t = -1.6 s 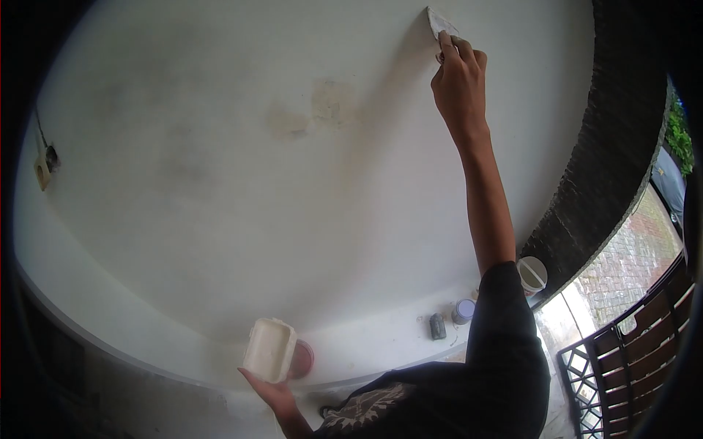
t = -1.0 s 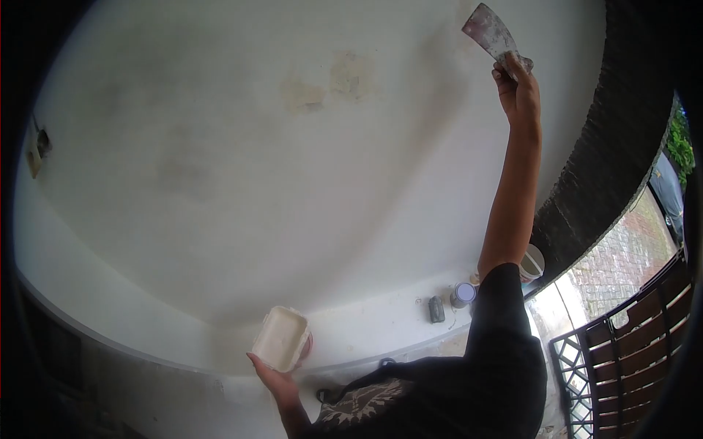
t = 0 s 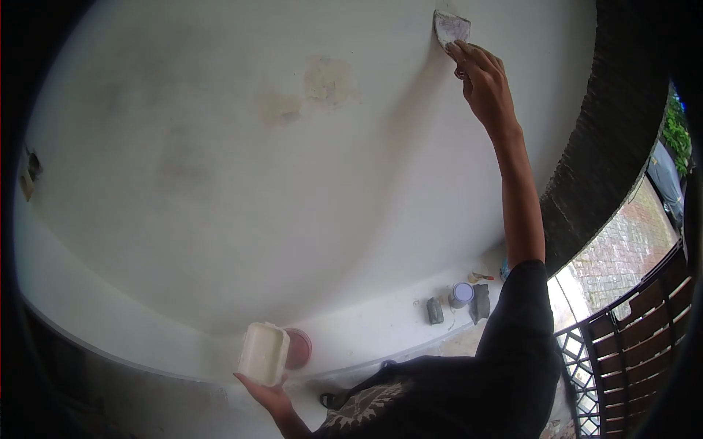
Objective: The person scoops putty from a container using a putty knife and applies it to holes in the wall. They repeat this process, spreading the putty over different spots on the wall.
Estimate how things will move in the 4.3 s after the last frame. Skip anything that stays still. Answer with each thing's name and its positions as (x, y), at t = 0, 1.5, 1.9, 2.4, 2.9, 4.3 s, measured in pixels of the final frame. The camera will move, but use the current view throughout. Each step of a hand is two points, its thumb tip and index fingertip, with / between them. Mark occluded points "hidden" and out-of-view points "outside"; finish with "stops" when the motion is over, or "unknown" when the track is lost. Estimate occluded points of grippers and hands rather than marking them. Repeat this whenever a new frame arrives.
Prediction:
metal putty knife: (453, 33) (455, 33) outside (476, 27) (467, 53) (468, 49)
right hand: (464, 63)/(450, 46) (475, 69)/(459, 44) (503, 20)/outside (511, 58)/(488, 35) (492, 81)/(470, 59) (486, 84)/(466, 57)

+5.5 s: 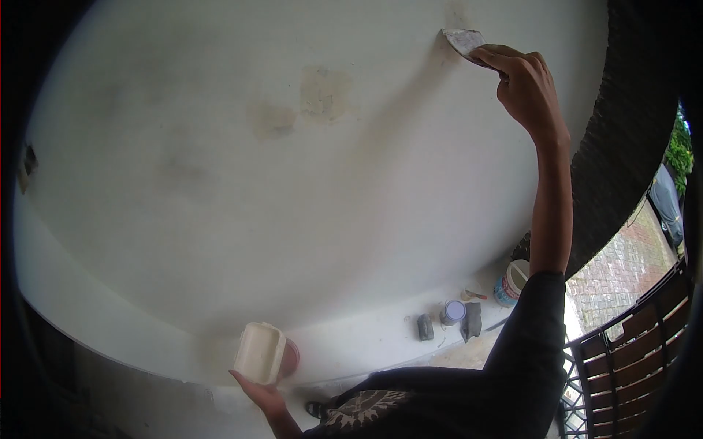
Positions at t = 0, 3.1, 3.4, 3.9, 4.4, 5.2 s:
metal putty knife: (467, 45) (467, 25) (480, 31) (470, 56) (501, 60) (445, 64)
right hand: (511, 72)/(481, 52) (487, 3)/(471, 2) (514, 24)/(494, 18) (470, 94)/(465, 68) (514, 93)/(510, 64) (436, 88)/(440, 69)

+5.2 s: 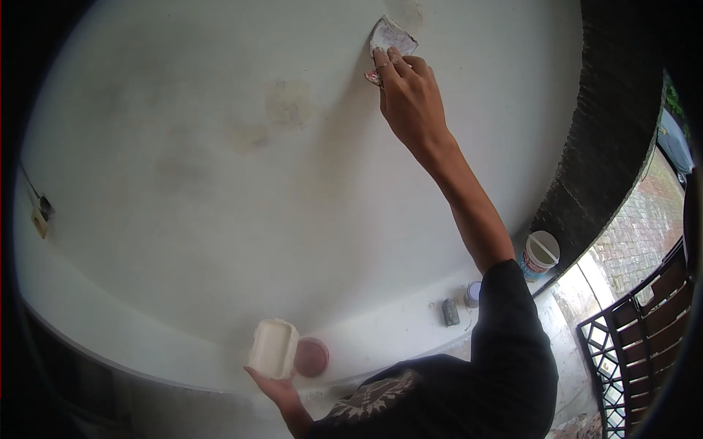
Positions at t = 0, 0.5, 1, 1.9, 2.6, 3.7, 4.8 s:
metal putty knife: (391, 44) (393, 33) (396, 38) (453, 21) (402, 48) (443, 120) (274, 371)
cream rectangular putty container: (272, 349) (283, 351) (281, 352) (276, 352) (279, 347) (290, 354) (252, 381)
left hand: (244, 368)/(255, 356) (251, 370)/(264, 356) (250, 373)/(263, 358) (246, 374)/(259, 360) (248, 366)/(262, 353) (261, 372)/(276, 356) (240, 387)/(240, 377)
right hand: (389, 69)/(387, 50) (395, 58)/(385, 36) (397, 68)/(391, 46) (478, 26)/(468, 35) (429, 68)/(415, 49) (458, 148)/(455, 128) (284, 379)/(282, 370)

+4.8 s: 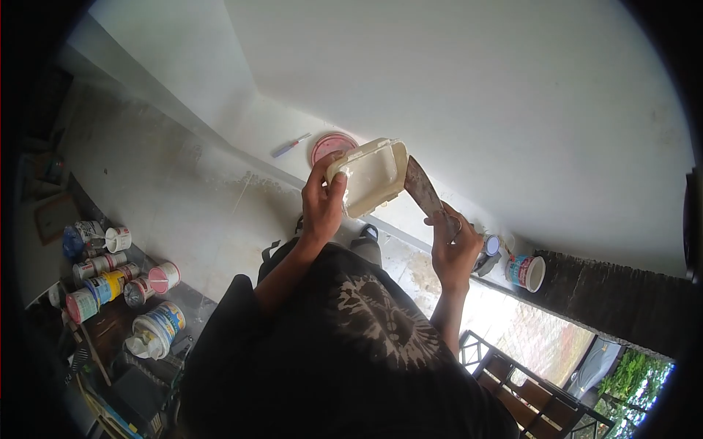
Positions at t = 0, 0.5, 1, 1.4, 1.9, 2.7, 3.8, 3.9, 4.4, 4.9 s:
metal putty knife: (424, 192) (396, 184) (354, 197) (355, 201) (394, 194) (508, 186) (531, 83) (531, 83) (521, 69) (549, 101)
cream rectangular putty container: (369, 177) (343, 162) (336, 164) (334, 165) (340, 183) (321, 170) (248, 157) stops
left hand: (342, 173)/(342, 154) (321, 156)/(322, 140) (315, 159)/(316, 147) (312, 158)/(315, 148) (303, 159)/(319, 162) (280, 153)/(300, 151) (207, 154)/(224, 147) (208, 154)/(227, 147) (202, 153)/(219, 146) (203, 155)/(221, 148)
right hand: (439, 215)/(441, 201) (410, 195)/(411, 195) (371, 203)/(372, 206) (377, 209)/(369, 210) (415, 218)/(409, 210) (496, 210)/(496, 194) (505, 87)/(532, 91) (503, 85)/(531, 89) (485, 68)/(519, 74) (518, 99)/(548, 107)

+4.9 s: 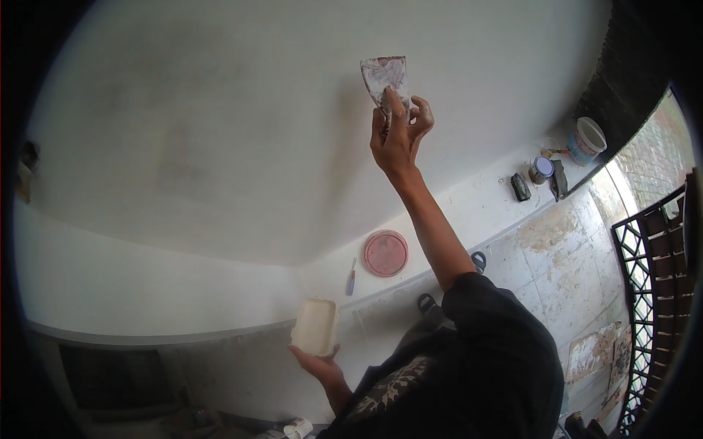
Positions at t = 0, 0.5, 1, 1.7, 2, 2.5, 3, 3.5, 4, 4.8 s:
metal putty knife: (387, 82) (421, 87) (417, 84) (404, 78) (399, 73) (396, 81) (386, 95) (383, 89) (385, 87) (411, 80)
right hand: (379, 113)/(389, 91) (435, 96)/(438, 96) (431, 94)/(432, 98) (420, 89)/(419, 93) (417, 85)/(414, 87) (405, 107)/(405, 90) (403, 127)/(388, 106) (401, 125)/(387, 103) (405, 125)/(389, 100) (419, 115)/(418, 88)

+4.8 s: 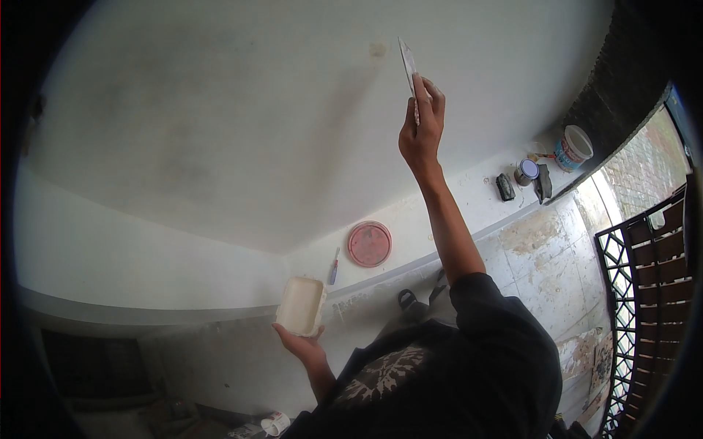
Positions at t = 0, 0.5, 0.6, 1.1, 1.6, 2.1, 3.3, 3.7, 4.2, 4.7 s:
metal putty knife: (409, 68) (383, 67) (382, 67) (384, 74) (410, 83) (403, 76) (384, 76) (386, 68) (387, 78) (388, 87)
right hand: (413, 101)/(414, 75) (386, 102)/(380, 76) (385, 102)/(378, 76) (397, 109)/(384, 82) (424, 101)/(421, 98) (414, 95)/(411, 94) (396, 109)/(386, 85) (402, 103)/(391, 80) (405, 107)/(391, 85) (408, 110)/(398, 90)

